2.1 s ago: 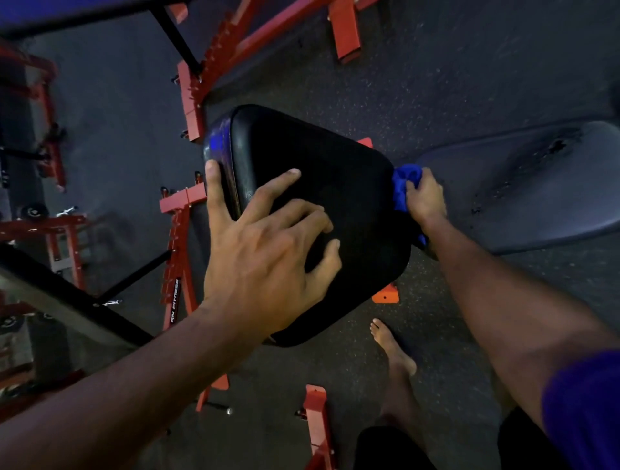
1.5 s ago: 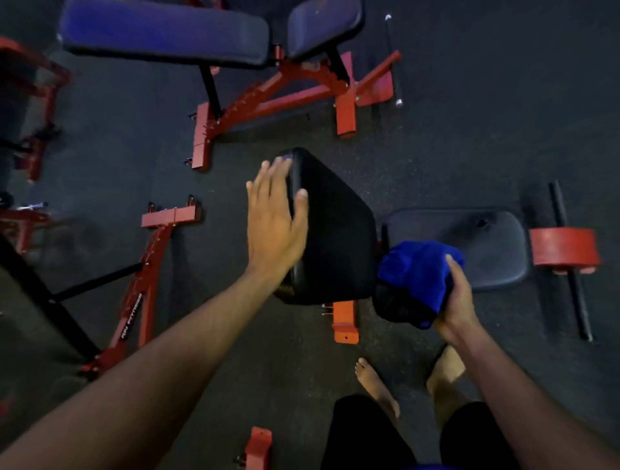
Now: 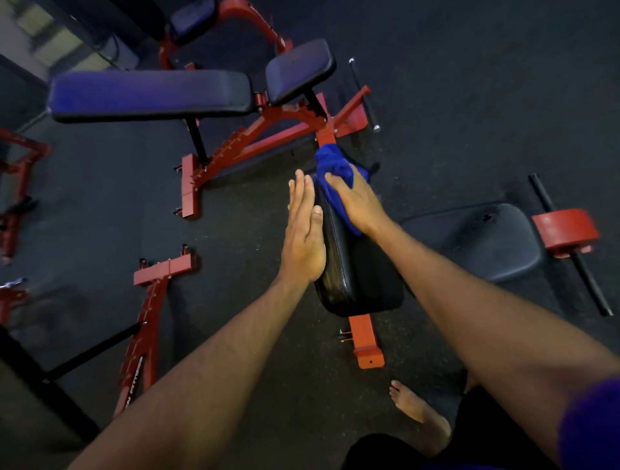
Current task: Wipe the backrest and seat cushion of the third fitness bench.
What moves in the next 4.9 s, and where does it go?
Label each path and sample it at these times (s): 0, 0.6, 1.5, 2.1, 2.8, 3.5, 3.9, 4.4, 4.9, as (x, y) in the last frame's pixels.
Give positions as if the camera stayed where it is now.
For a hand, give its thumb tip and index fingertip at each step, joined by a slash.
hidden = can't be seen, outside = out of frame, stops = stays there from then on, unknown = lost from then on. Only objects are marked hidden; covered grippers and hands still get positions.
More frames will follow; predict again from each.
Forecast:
blue microfiber cloth: (338, 182) (359, 208) (376, 213) (379, 213) (381, 217) (564, 323) outside outside outside
left hand: (315, 211)/(305, 183) (316, 208)/(305, 178) (345, 203)/(323, 174) (343, 205)/(322, 174) (348, 201)/(326, 173) (490, 307)/(528, 315) (460, 382)/(491, 415) outside outside
right hand: (327, 178)/(329, 160) (355, 209)/(350, 204) (367, 202)/(373, 199) (370, 203)/(375, 206) (378, 205)/(373, 208) (574, 245)/(530, 240) (516, 432)/(510, 420) outside outside

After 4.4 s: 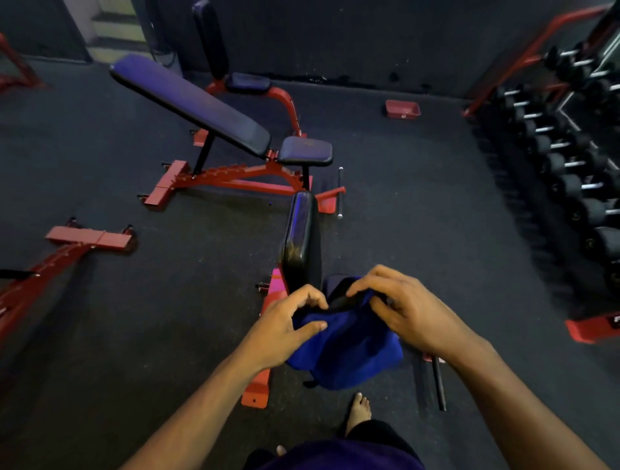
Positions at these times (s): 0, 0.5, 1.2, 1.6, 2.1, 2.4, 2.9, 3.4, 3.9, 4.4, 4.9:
blue microfiber cloth: (347, 337) (328, 333) (327, 299) (330, 271) (313, 348) (321, 313) (353, 266) (337, 284) (355, 322) (361, 329) (321, 275)
left hand: (324, 324)/(328, 309) (300, 334)/(299, 320) (293, 276)/(272, 272) (270, 226)/(259, 202) (303, 314)/(307, 311) (293, 339)/(296, 296) (296, 235)/(308, 213) (282, 248)/(301, 238) (305, 307)/(317, 303) (338, 284)/(340, 281) (317, 219)/(313, 200)
right hand: (371, 300)/(349, 291) (353, 317)/(347, 308) (388, 270)/(380, 233) (406, 212)/(401, 192) (361, 322)/(353, 308) (356, 325)/(363, 267) (381, 242)/(391, 192) (390, 256)/(375, 250) (396, 299)/(376, 295) (378, 308)/(365, 314) (315, 259)/(317, 272)

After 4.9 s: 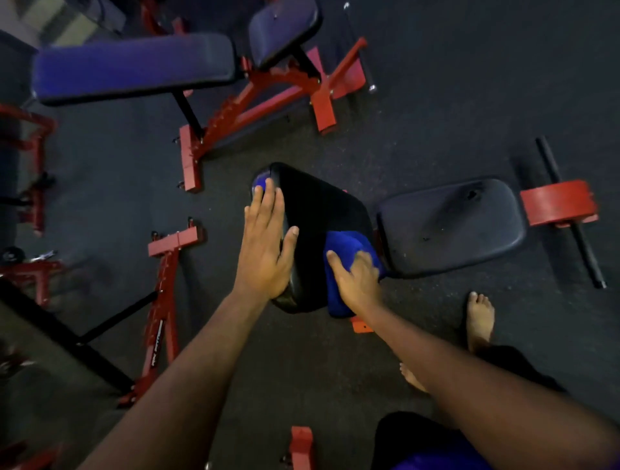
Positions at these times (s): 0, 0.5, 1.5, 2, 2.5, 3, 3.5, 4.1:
blue microfiber cloth: (349, 266) (367, 253) (368, 270) (373, 218) (371, 220) (365, 230) (374, 226) (375, 268)
left hand: (290, 226)/(273, 191) (290, 228)/(274, 192) (324, 270)/(334, 245) (322, 270)/(331, 246) (322, 270)/(332, 247) (322, 271)/(332, 247) (325, 265)/(332, 248) (325, 265)/(336, 250)
right hand: (329, 255)/(344, 258) (358, 246)/(371, 250) (368, 257)/(374, 254) (368, 210)/(373, 212) (366, 214)/(372, 217) (362, 224)/(367, 221) (371, 223)/(373, 219) (373, 258)/(377, 259)

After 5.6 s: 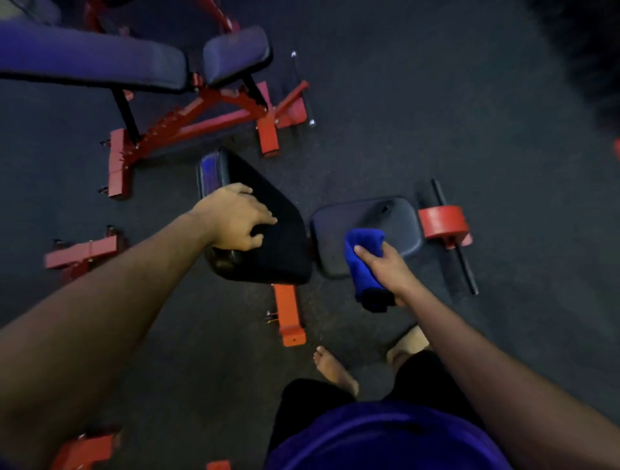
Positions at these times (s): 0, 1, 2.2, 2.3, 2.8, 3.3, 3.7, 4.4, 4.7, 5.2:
blue microfiber cloth: (367, 268) (510, 204) (342, 201) (324, 205) (391, 189) (321, 204) (378, 193) (327, 189) (407, 185) (422, 248)
left hand: (263, 238)/(276, 218) (352, 238)/(325, 232) (339, 227)/(318, 234) stops
right hand: (355, 249)/(354, 245) (490, 199)/(500, 197) (332, 203)/(330, 206) (315, 208)/(315, 210) (385, 197)/(382, 197) (314, 210)/(314, 210) (373, 199)/(370, 199) (321, 191)/(317, 189) (395, 186)/(395, 186) (417, 244)/(420, 229)

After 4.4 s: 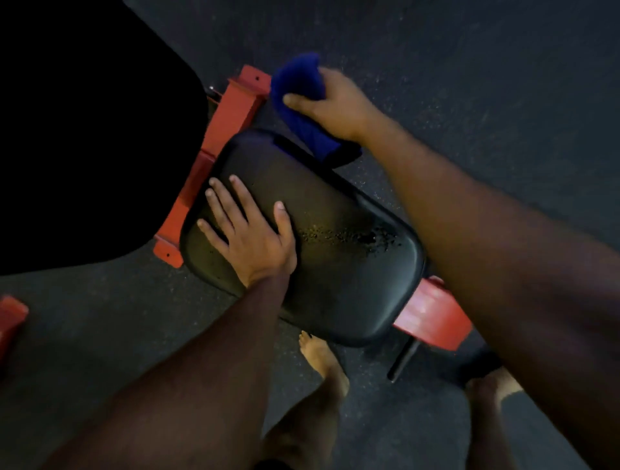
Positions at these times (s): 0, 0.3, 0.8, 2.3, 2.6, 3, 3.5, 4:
blue microfiber cloth: (308, 107) (454, 237) (366, 360) hidden (371, 336) (369, 338) (280, 328) (344, 345)
right hand: (287, 101)/(291, 89) (430, 218)/(432, 215) (363, 347)/(394, 328) unknown

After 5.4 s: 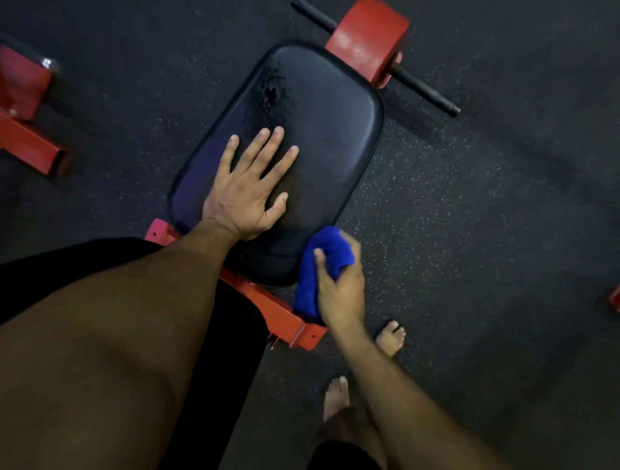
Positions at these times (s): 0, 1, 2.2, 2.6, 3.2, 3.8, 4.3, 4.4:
blue microfiber cloth: (322, 269) (276, 57) hidden (174, 105) (224, 240) (223, 238) (232, 235) (275, 269)
left hand: (282, 193)/(289, 144) (275, 185)/(282, 145) (271, 172)/(237, 200) (265, 175)/(242, 206) (264, 176)/(245, 206) (263, 181)/(244, 208) (293, 111)/(262, 140) (293, 113)/(263, 140)
right hand: (318, 252)/(335, 235) (263, 65)/(262, 42) unknown

